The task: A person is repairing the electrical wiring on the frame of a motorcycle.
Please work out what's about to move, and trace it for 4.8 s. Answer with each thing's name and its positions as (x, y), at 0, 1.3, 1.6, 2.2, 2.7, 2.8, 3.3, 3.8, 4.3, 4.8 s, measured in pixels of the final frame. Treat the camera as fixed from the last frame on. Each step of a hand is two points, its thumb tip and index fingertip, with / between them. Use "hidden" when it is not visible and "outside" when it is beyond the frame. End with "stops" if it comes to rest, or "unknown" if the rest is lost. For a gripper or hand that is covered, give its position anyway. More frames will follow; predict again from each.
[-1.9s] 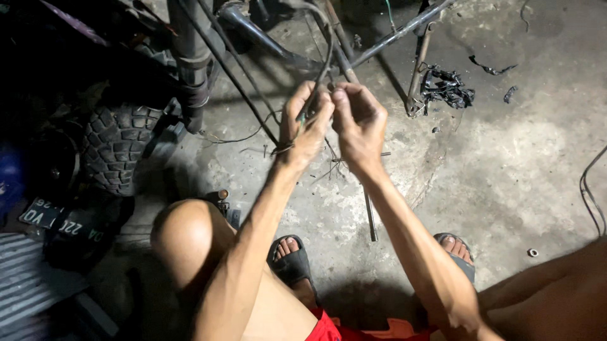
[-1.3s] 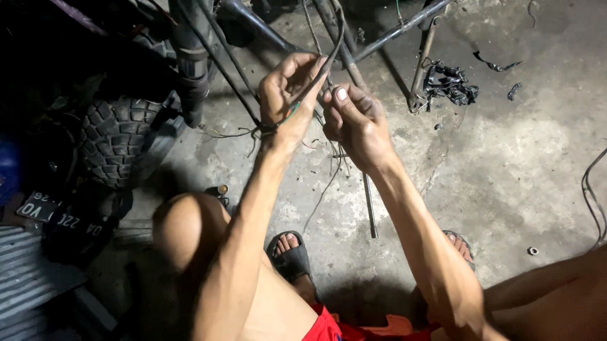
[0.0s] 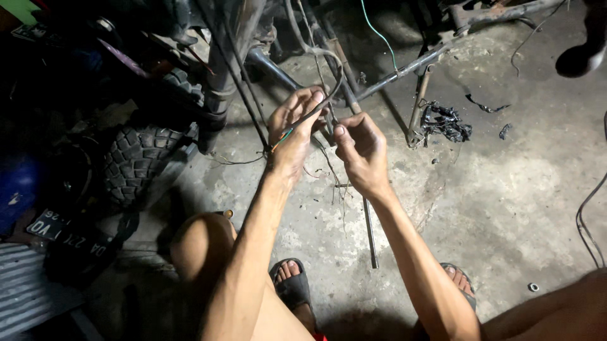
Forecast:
thin multicolored wire bundle: (333, 118) (337, 116) (332, 119) (341, 118) (340, 120) (337, 122) (340, 118) (352, 112) (348, 115) (337, 122)
gray sheathed cable with colored wire ends: (336, 90) (341, 104) (340, 105) (341, 102) (341, 103) (340, 102) (341, 93) (336, 86) (338, 87) (337, 94)
left hand: (324, 94)/(324, 92) (330, 114)/(338, 105) (326, 114)/(333, 111) (331, 116)/(332, 110) (333, 120)/(334, 110) (333, 119)/(333, 109) (335, 108)/(342, 107) (352, 102)/(353, 97) (350, 105)/(355, 103) (333, 102)/(333, 99)
right hand: (338, 128)/(337, 127) (342, 126)/(338, 121) (340, 131)/(336, 126) (344, 128)/(340, 125) (343, 130)/(334, 130) (341, 130)/(332, 132) (344, 124)/(336, 125) (360, 120)/(352, 119) (350, 123)/(351, 122) (332, 135)/(338, 129)

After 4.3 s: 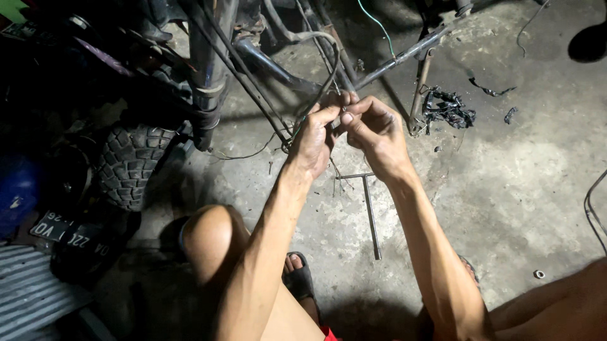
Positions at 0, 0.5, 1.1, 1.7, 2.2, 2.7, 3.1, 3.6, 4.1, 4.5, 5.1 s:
thin multicolored wire bundle: (341, 108) (329, 116) (321, 114) (318, 107) (324, 101) (329, 98) (330, 98) (328, 101) (320, 101) (328, 104) (325, 107)
gray sheathed cable with colored wire ends: (330, 79) (328, 86) (323, 86) (329, 92) (332, 84) (329, 81) (330, 79) (327, 80) (327, 80) (328, 79) (336, 93)
left hand: (344, 97)/(348, 95) (324, 96)/(324, 92) (318, 99)/(320, 92) (319, 99)/(320, 94) (329, 97)/(327, 91) (330, 96)/(327, 87) (330, 93)/(330, 83) (332, 97)/(333, 76) (325, 97)/(323, 92) (324, 95)/(328, 84) (320, 110)/(326, 110)
right hand: (343, 117)/(345, 115) (324, 130)/(331, 123) (318, 137)/(327, 123) (333, 118)/(329, 109) (323, 113)/(329, 105) (331, 108)/(331, 106) (335, 105)/(344, 81) (331, 111)/(357, 59) (323, 117)/(343, 82) (331, 117)/(327, 113) (335, 118)/(333, 108)

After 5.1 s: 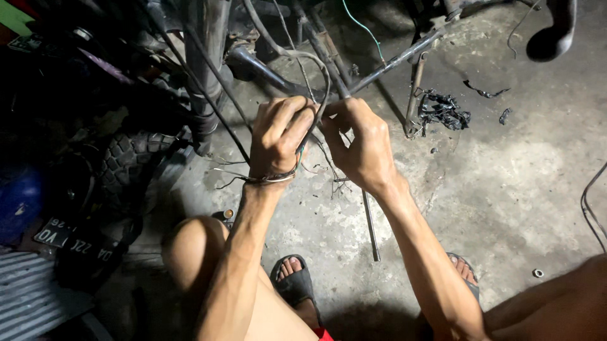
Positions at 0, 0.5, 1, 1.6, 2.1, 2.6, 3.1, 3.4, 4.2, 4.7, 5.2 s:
thin multicolored wire bundle: (317, 109) (321, 126) (320, 121) (330, 111) (328, 120) (338, 103) (350, 95) (340, 96) (319, 110) stops
gray sheathed cable with colored wire ends: (326, 95) (323, 94) (323, 96) (329, 91) (319, 86) (327, 94) (315, 78) (308, 72) (317, 87) (325, 85) (334, 92)
left hand: (312, 112)/(318, 112) (295, 107)/(297, 105) (320, 129)/(313, 109) (320, 106)/(324, 103) (296, 73)/(301, 95) (336, 146)/(335, 127) (327, 96)/(333, 107) (332, 92)/(331, 82) (310, 113)/(312, 112) (309, 104)/(308, 103) (321, 98)/(319, 96)
right hand: (327, 120)/(325, 110) (327, 136)/(318, 123) (330, 129)/(328, 122) (340, 114)/(335, 126) (340, 127)/(337, 135) (350, 109)/(340, 109) (357, 101)/(349, 113) (351, 106)/(348, 119) (328, 115)/(326, 125) (329, 115)/(324, 96) (329, 120)/(324, 99)

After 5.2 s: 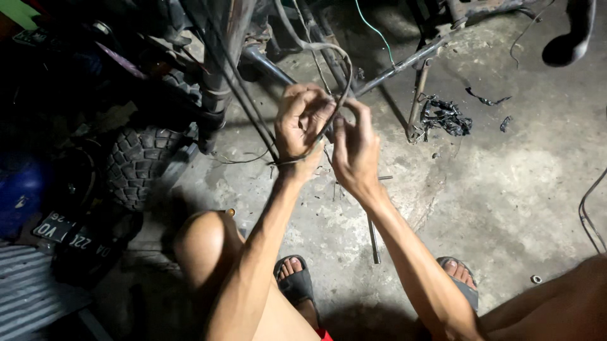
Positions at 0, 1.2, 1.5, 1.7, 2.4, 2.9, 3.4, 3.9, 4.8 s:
thin multicolored wire bundle: (334, 109) (325, 114) (327, 114) (331, 116) (322, 116) (332, 112) (325, 111) (329, 117) (327, 119)
gray sheathed cable with colored wire ends: (345, 93) (327, 90) (334, 89) (342, 99) (329, 89) (349, 98) (312, 84) (343, 98) (331, 91)
left hand: (333, 99)/(330, 97) (308, 108)/(316, 111) (319, 111)/(322, 107) (323, 103)/(325, 90) (322, 115)/(329, 126) (329, 103)/(327, 89) (305, 101)/(299, 96) (319, 108)/(317, 89) (312, 115)/(302, 87)
right hand: (340, 121)/(335, 100) (335, 118)/(323, 113) (329, 125)/(326, 97) (333, 127)/(323, 104) (327, 125)/(318, 112) (338, 136)/(331, 128) (338, 124)/(333, 108) (339, 138)/(334, 133) (327, 130)/(323, 106)

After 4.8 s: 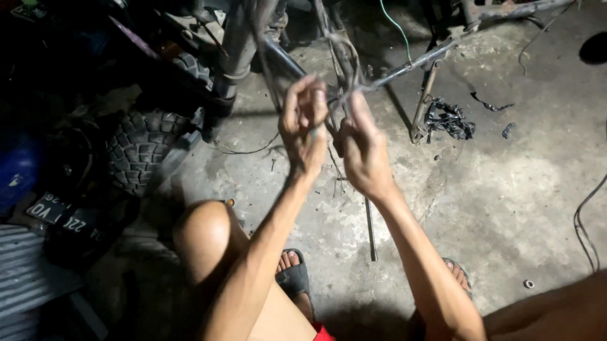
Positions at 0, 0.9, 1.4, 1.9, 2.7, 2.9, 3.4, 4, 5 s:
gray sheathed cable with colored wire ends: (349, 83) (353, 87) (342, 87) (363, 106) (347, 82) (351, 84) (348, 89) (349, 84) (342, 87)
strip of black electrical tape: (362, 88) (382, 89) hidden hidden hidden hidden hidden hidden hidden
left hand: (328, 107)/(319, 78) (329, 107)/(320, 98) (317, 109)/(322, 110) (339, 112)/(334, 82) (330, 109)/(331, 106) (329, 108)/(329, 94) (336, 101)/(336, 96) (331, 114)/(337, 116) (326, 97)/(327, 90)
right hand: (342, 123)/(341, 98) (347, 129)/(354, 85) (345, 126)/(341, 110) (342, 139)/(337, 127) (347, 120)/(337, 102) (343, 127)/(343, 94) (359, 136)/(341, 106) (341, 124)/(347, 85) (347, 120)/(341, 103)

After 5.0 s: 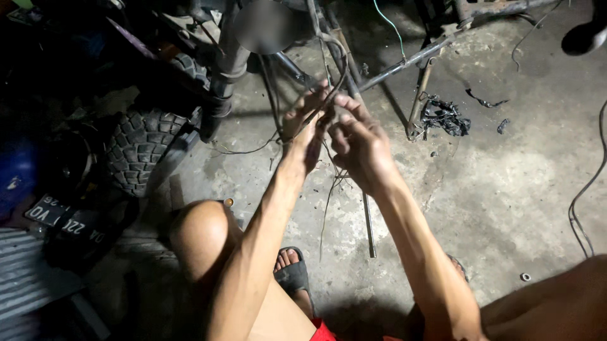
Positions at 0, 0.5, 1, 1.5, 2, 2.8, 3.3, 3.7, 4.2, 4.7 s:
thin multicolored wire bundle: (338, 110) (345, 113) (342, 114) (345, 111) (347, 112) (335, 83) (341, 76) (327, 89) (322, 89) (326, 84)
gray sheathed cable with colored wire ends: (340, 83) (349, 79) (321, 73) (345, 81) (346, 75) (363, 53) (356, 59) (343, 67) (344, 77) (344, 75)
strip of black electrical tape: hidden hidden hidden hidden hidden (373, 82) (362, 74) (347, 99) (319, 193) (404, 141)
left hand: (325, 94)/(325, 87) (338, 109)/(336, 103) (318, 86)/(316, 84) (345, 135)/(350, 131) (327, 99)/(325, 72) (342, 65)/(326, 57) (343, 73)/(335, 55) (328, 80)/(329, 69) (327, 82)/(325, 73) (325, 88)/(326, 68)
right hand: (345, 116)/(339, 99) (340, 124)/(352, 89) (346, 128)/(319, 115) (350, 119)/(347, 87) (346, 127)/(322, 121) (342, 120)/(344, 90) (347, 86)/(348, 91) (330, 114)/(332, 123) (318, 201)/(313, 191) (389, 144)/(393, 144)

